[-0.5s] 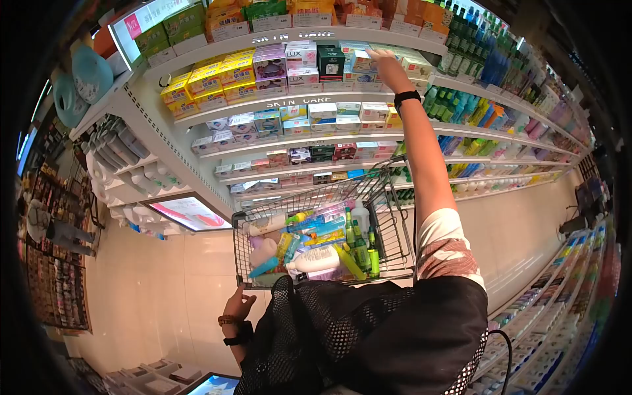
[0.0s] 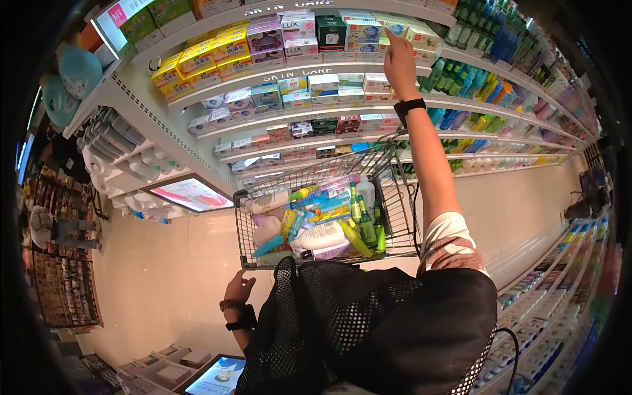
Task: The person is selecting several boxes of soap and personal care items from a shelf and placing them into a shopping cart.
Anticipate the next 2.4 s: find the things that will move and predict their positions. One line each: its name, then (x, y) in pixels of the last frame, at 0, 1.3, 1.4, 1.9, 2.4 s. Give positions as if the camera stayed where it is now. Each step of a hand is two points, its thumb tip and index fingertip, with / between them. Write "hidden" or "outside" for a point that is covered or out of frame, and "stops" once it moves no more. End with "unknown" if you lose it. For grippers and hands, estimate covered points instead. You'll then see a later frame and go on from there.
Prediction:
wire shopping cart with toiletries: (329, 211) (327, 223) (328, 221) (332, 241) (351, 234)
left hand: (254, 276)/(244, 267) (278, 270)/(273, 266) (277, 270)/(271, 263) (271, 279)/(268, 269) (318, 272)/(310, 269)
right hand: (387, 60)/(383, 45) (370, 266)/(363, 258) (371, 267)/(363, 258) (439, 245)/(444, 235) (444, 249)/(448, 246)

